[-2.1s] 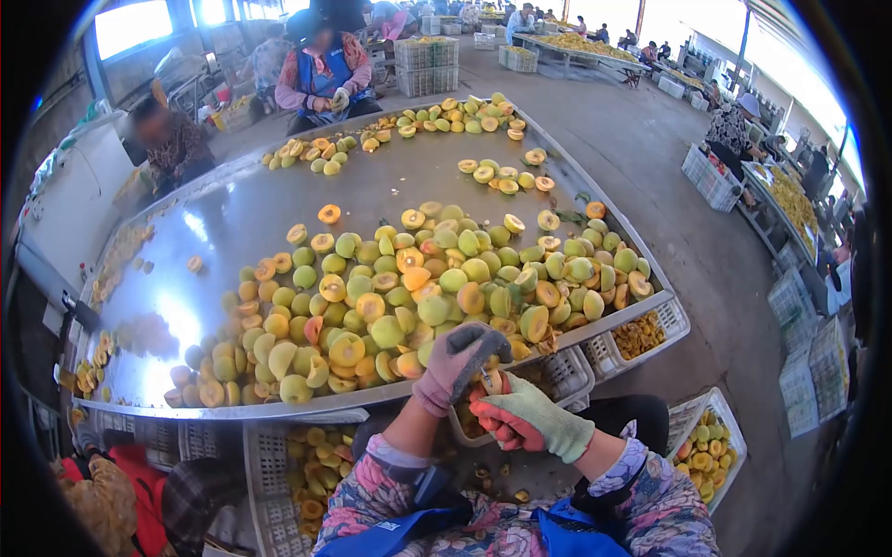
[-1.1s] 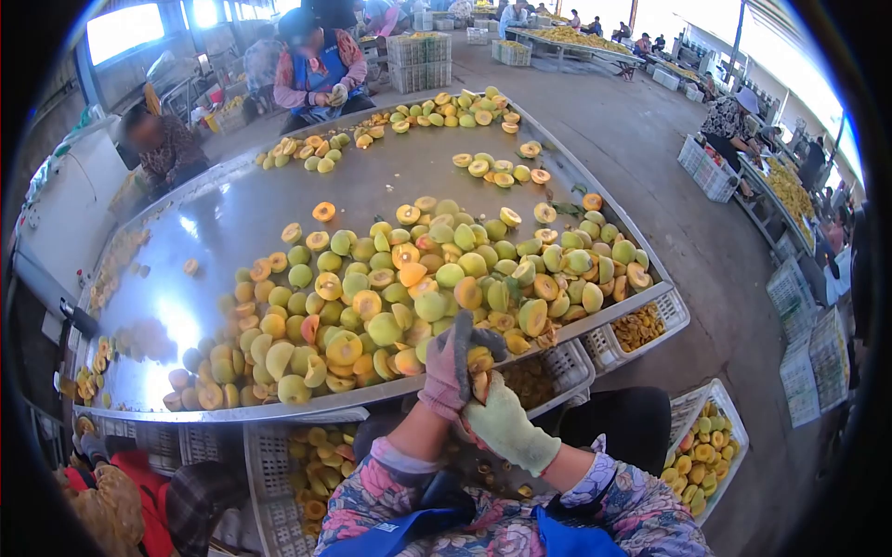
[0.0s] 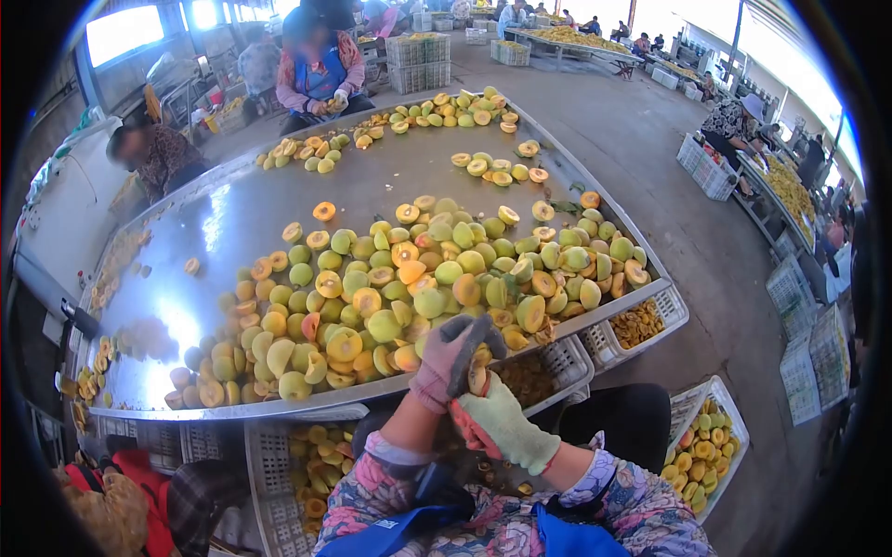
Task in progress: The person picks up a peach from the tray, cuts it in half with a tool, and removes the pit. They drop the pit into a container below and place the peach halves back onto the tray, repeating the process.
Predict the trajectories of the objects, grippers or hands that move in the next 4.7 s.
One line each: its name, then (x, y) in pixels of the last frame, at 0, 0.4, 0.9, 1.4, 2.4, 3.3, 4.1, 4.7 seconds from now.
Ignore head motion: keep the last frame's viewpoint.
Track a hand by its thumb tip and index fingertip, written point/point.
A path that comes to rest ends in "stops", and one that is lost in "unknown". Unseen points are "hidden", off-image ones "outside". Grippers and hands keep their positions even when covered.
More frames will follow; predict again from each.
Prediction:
small pitting knife: (478, 379) (492, 369) (491, 379) (488, 380) (498, 368) (503, 367) (502, 375) (496, 373)
yellow peach piece: (481, 355) (485, 354) (492, 359) (491, 356) (497, 344) (498, 346) (491, 357) (488, 354)
left hand: (485, 320)/(493, 336) (495, 343)/(499, 337) (495, 350)/(499, 337) (495, 335)/(493, 339) (492, 316)/(500, 314) (493, 318)/(503, 317) (499, 326)/(509, 324) (492, 328)/(497, 331)
right hand: (456, 400)/(462, 391) (497, 389)/(503, 364) (482, 400)/(488, 370) (475, 398)/(482, 384) (494, 386)/(500, 367) (513, 382)/(518, 367) (501, 388)/(504, 364) (491, 392)/(499, 372)

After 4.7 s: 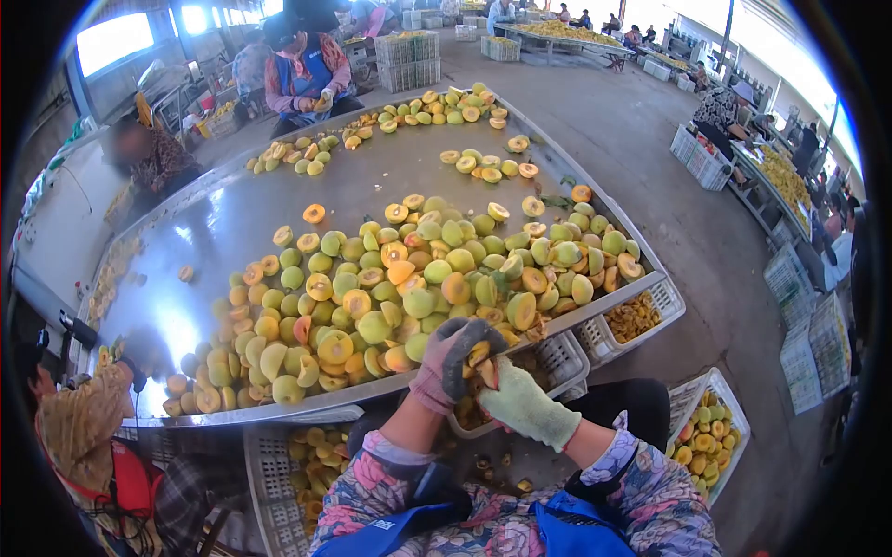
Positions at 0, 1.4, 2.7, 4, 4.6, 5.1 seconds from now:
small pitting knife: (486, 372) (502, 366) (506, 358) (547, 389) (539, 339) (537, 342)
yellow peach piece: (477, 354) (488, 361) (485, 347) (535, 376) (523, 327) (511, 338)
left hand: (480, 327)/(486, 330) (499, 341)/(502, 343) (473, 316)/(498, 334) (522, 384)/(534, 342) (511, 328)/(519, 318) (501, 336)/(503, 327)
right hand: (482, 391)/(490, 371) (511, 382)/(514, 362) (506, 367)/(511, 348) (562, 414)/(542, 424) (540, 340)/(532, 355) (543, 337)/(537, 360)

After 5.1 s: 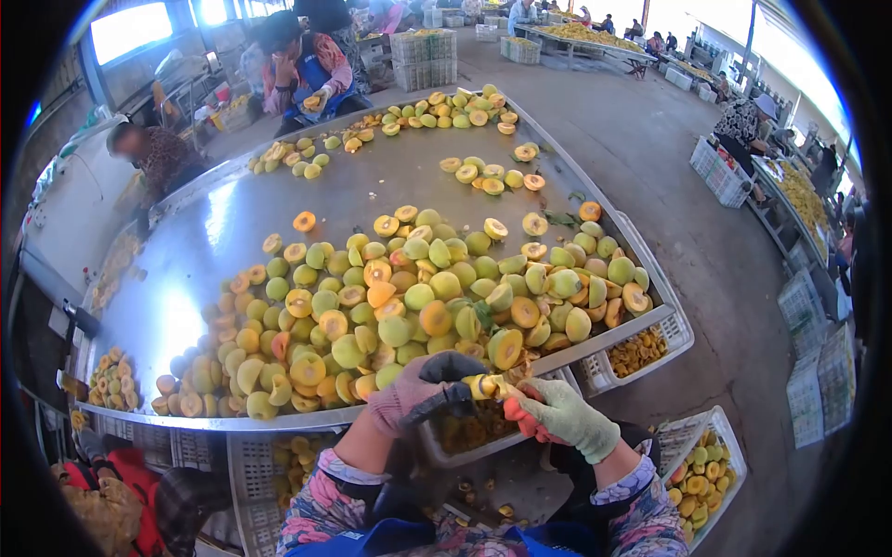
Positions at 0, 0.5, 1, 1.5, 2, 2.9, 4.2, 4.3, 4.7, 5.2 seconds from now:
small pitting knife: (511, 393) (530, 372) (497, 401) (487, 400) (514, 404) (532, 386) (526, 360) (525, 361) (539, 352) (532, 358)
yellow peach piece: (482, 386) (480, 375) (455, 392) (457, 394) (495, 436) hidden hidden hidden hidden hidden
left hand: (470, 385)/(477, 371) (469, 380)/(476, 361) (447, 390)/(456, 377) (447, 391)/(457, 377) (465, 431)/(484, 402) outside (355, 302)/(344, 292) (343, 271)/(333, 264) (382, 256)/(356, 254) (380, 272)/(365, 260)
right hand: (517, 390)/(511, 411) (527, 392)/(538, 372) (503, 416)/(512, 397) (497, 420)/(507, 400) (514, 420)/(525, 401) (532, 405)/(548, 390) (517, 380)/(521, 364) (517, 380)/(524, 364) (532, 368)/(534, 350) (523, 373)/(527, 354)

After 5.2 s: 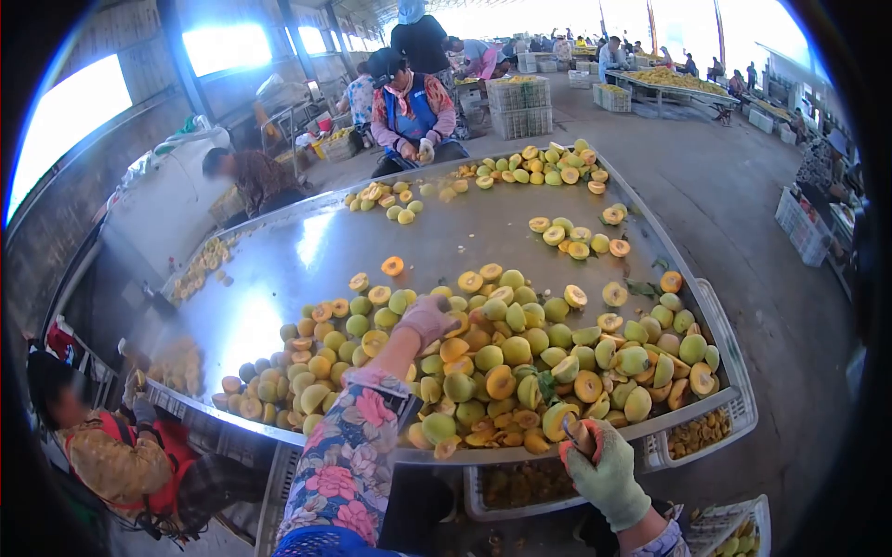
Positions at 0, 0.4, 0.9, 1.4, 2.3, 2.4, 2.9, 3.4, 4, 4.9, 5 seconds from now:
small pitting knife: (580, 436) (536, 456) (528, 454) (514, 454) (531, 442) (530, 445) (515, 448) (517, 445) (517, 453) stops
orange peach half with pit: (454, 323) (497, 422) (504, 440) (502, 439) (508, 425) (508, 427) (501, 431) (508, 426) (511, 433) stops
left hand: (455, 328)/(444, 313) (495, 408)/(509, 404) (517, 453)/(522, 426) (505, 443)/(504, 420) (489, 409)/(522, 395) (523, 435)/(523, 404) (512, 427)/(523, 414) (513, 442)/(512, 410) (520, 440)/(516, 413) (502, 449)/(503, 413) (507, 444)/(507, 410)
right hand: (567, 449)/(576, 431) (530, 479)/(532, 456) (523, 470)/(535, 456) (522, 471)/(530, 458) (521, 457)/(532, 450) (519, 457)/(530, 448) (506, 463)/(521, 451) (515, 464)/(529, 449) (512, 472)/(526, 452) stops

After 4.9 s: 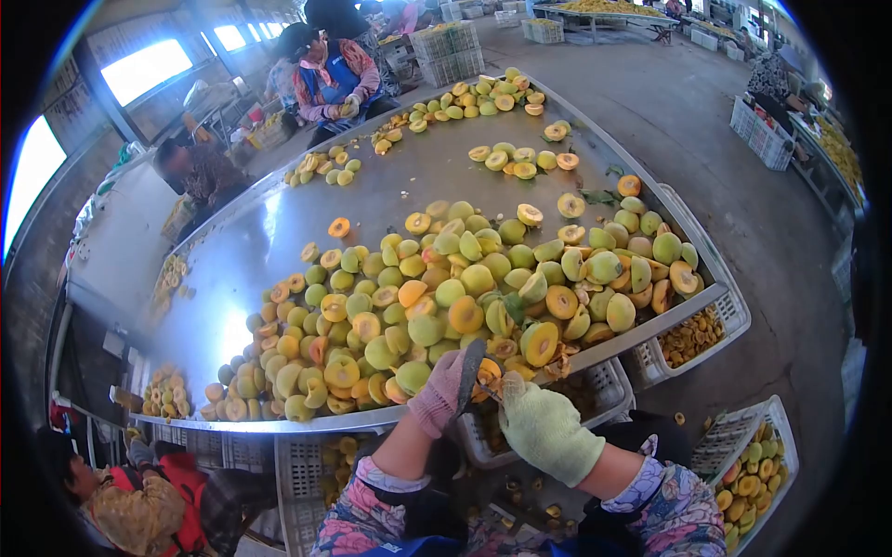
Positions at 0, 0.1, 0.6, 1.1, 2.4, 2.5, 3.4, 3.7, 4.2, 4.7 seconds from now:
small pitting knife: (498, 391) (497, 390) (496, 394) (496, 396) (505, 405) (504, 407) (526, 414) (533, 420) (542, 406) (527, 426)
orange peach half with pit: (486, 373) (488, 370) (487, 377) (489, 377) (499, 377) (498, 382) (510, 407) (508, 397) (505, 387) (331, 456)
left hand: (485, 386)/(477, 348) (489, 380)/(479, 342) (486, 388)/(484, 350) (488, 381)/(484, 351) (493, 370)/(503, 352) (512, 393)/(503, 363) (507, 382)/(510, 351) (524, 414)/(530, 397) (517, 400)/(516, 370) (307, 405)/(290, 392)
right hand: (504, 411)/(516, 388) (501, 409)/(512, 387) (506, 409)/(516, 395) (502, 412)/(514, 393) (499, 428)/(510, 400) (503, 431)/(515, 401) (533, 426)/(540, 411) (546, 431)/(551, 421) (557, 420)/(559, 407) (536, 436)/(542, 423)

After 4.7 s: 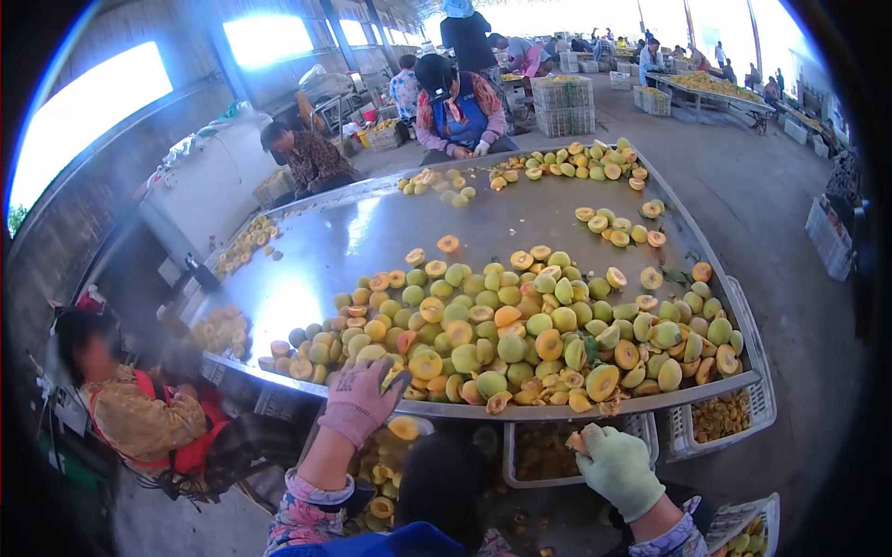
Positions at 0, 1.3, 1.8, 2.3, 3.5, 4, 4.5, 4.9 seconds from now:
small pitting knife: (577, 443) (576, 426) (574, 415) (589, 396) (572, 405) (576, 403) (579, 410) (582, 409)
orange peach half: (507, 316) hidden (524, 338) (552, 373) (561, 384) stops
left hand: (401, 378)/(385, 364) (520, 314)/(507, 304) (505, 324)/(535, 325) (556, 400)/(562, 353) (568, 393)/(566, 366) (574, 389)/(566, 364) (573, 389)/(580, 374) (568, 389)/(575, 375)
right hand: (581, 454)/(589, 443) (575, 440)/(585, 422) (564, 428)/(581, 419) (579, 414)/(583, 412) (559, 416)/(562, 418) (561, 419)/(561, 426) (572, 421)/(584, 415) (578, 416)/(589, 402)

